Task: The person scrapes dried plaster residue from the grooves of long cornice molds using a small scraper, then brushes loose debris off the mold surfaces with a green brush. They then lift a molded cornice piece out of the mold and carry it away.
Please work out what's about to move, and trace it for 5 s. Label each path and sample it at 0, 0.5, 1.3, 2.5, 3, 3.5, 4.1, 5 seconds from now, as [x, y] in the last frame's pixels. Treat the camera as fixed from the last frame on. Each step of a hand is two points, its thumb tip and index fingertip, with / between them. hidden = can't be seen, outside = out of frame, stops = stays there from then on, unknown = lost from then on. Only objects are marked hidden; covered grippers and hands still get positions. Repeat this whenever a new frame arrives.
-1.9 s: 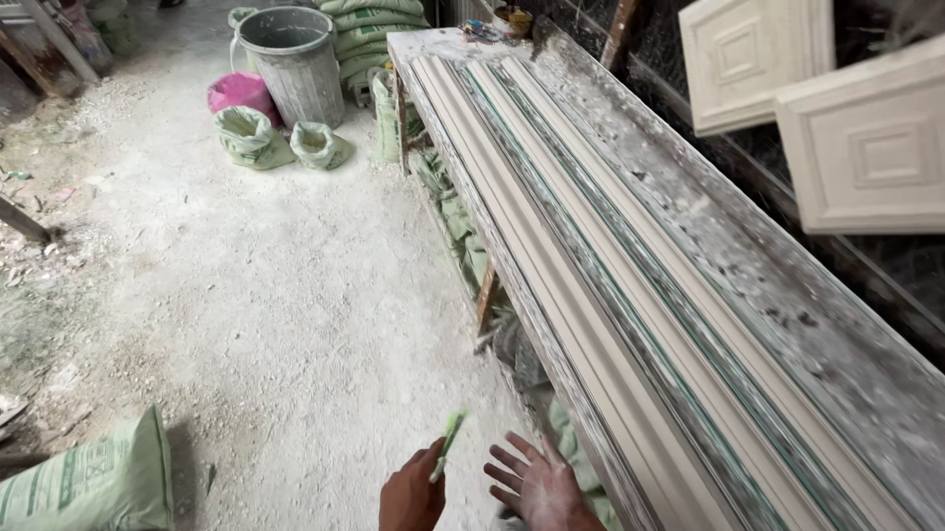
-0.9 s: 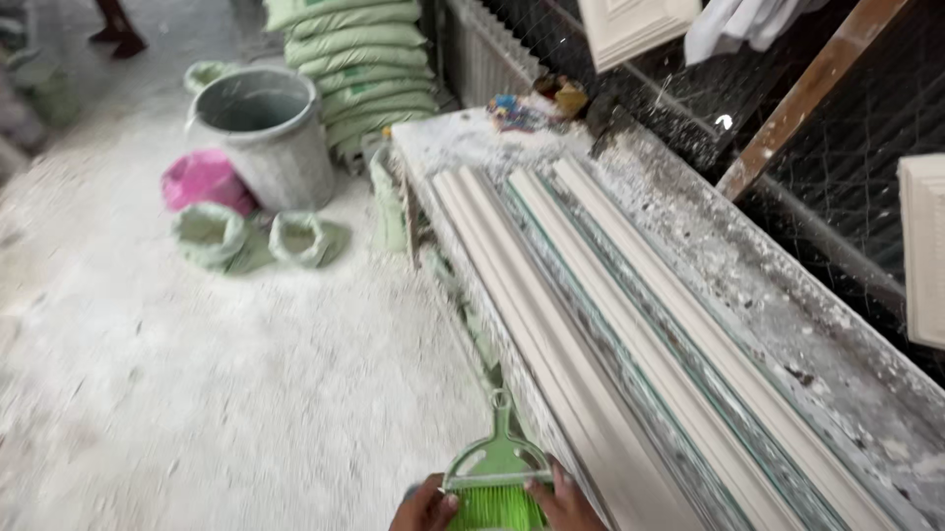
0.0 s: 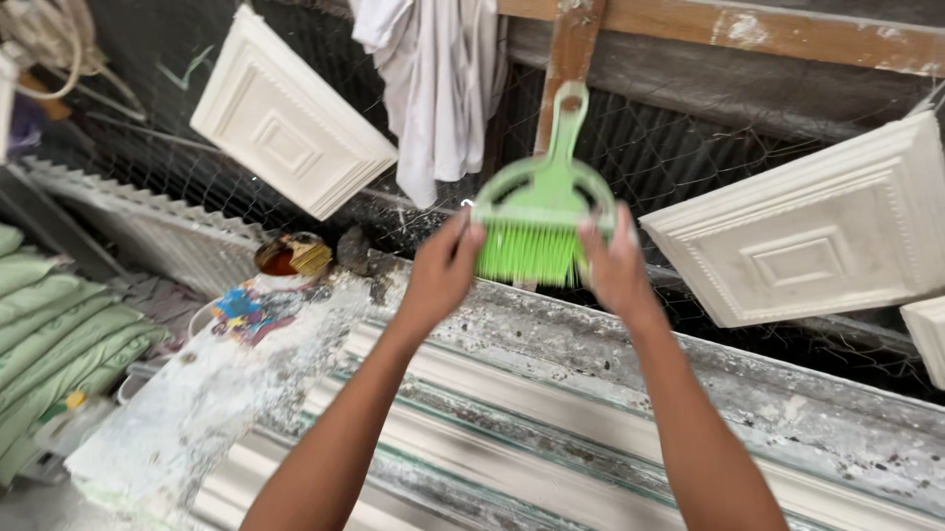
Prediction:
green hand brush: [543, 211] [559, 101] stops
long white plaster cornice: [399, 519] [399, 519] [399, 519] outside outside outside outside outside
left hand: [479, 226]/[481, 192] [502, 189]/[483, 162] [238, 473]/[221, 457] [241, 473]/[221, 492] [290, 515]/[292, 504] outside outside outside
right hand: [582, 221]/[591, 220] [598, 203]/[618, 198] outside outside outside outside outside outside

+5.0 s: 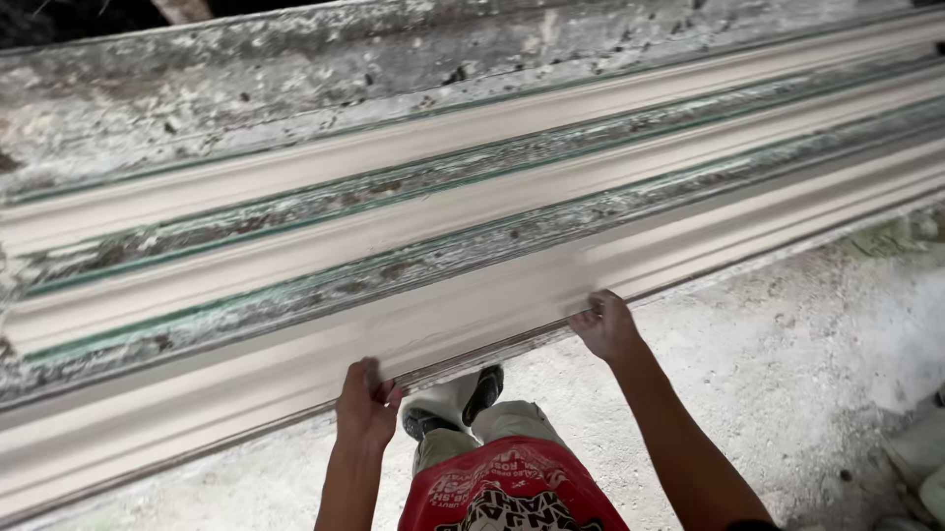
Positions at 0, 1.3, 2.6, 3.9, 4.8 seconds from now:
long white plaster cornice: [569, 280] [576, 293] [541, 440] outside outside
left hand: [364, 361]/[373, 363] [376, 355]/[387, 360] outside unknown
right hand: [583, 294]/[589, 302] [780, 239]/[763, 238] [859, 246]/[838, 240] outside outside

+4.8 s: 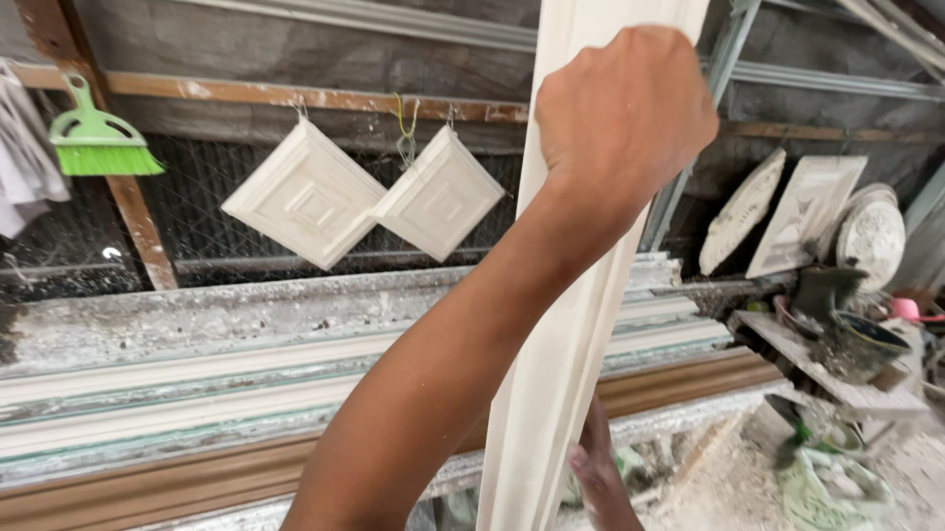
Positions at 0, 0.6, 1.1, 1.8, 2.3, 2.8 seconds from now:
long white plaster cornice: [569, 317] [593, 384] [580, 434] [487, 412] outside hidden
left hand: [665, 82]/[656, 97] [457, 451]/[479, 455] outside outside outside unknown
right hand: [553, 433]/[570, 391] [573, 422]/[604, 387] [587, 424]/[620, 396] [498, 384]/[528, 340] outside unknown

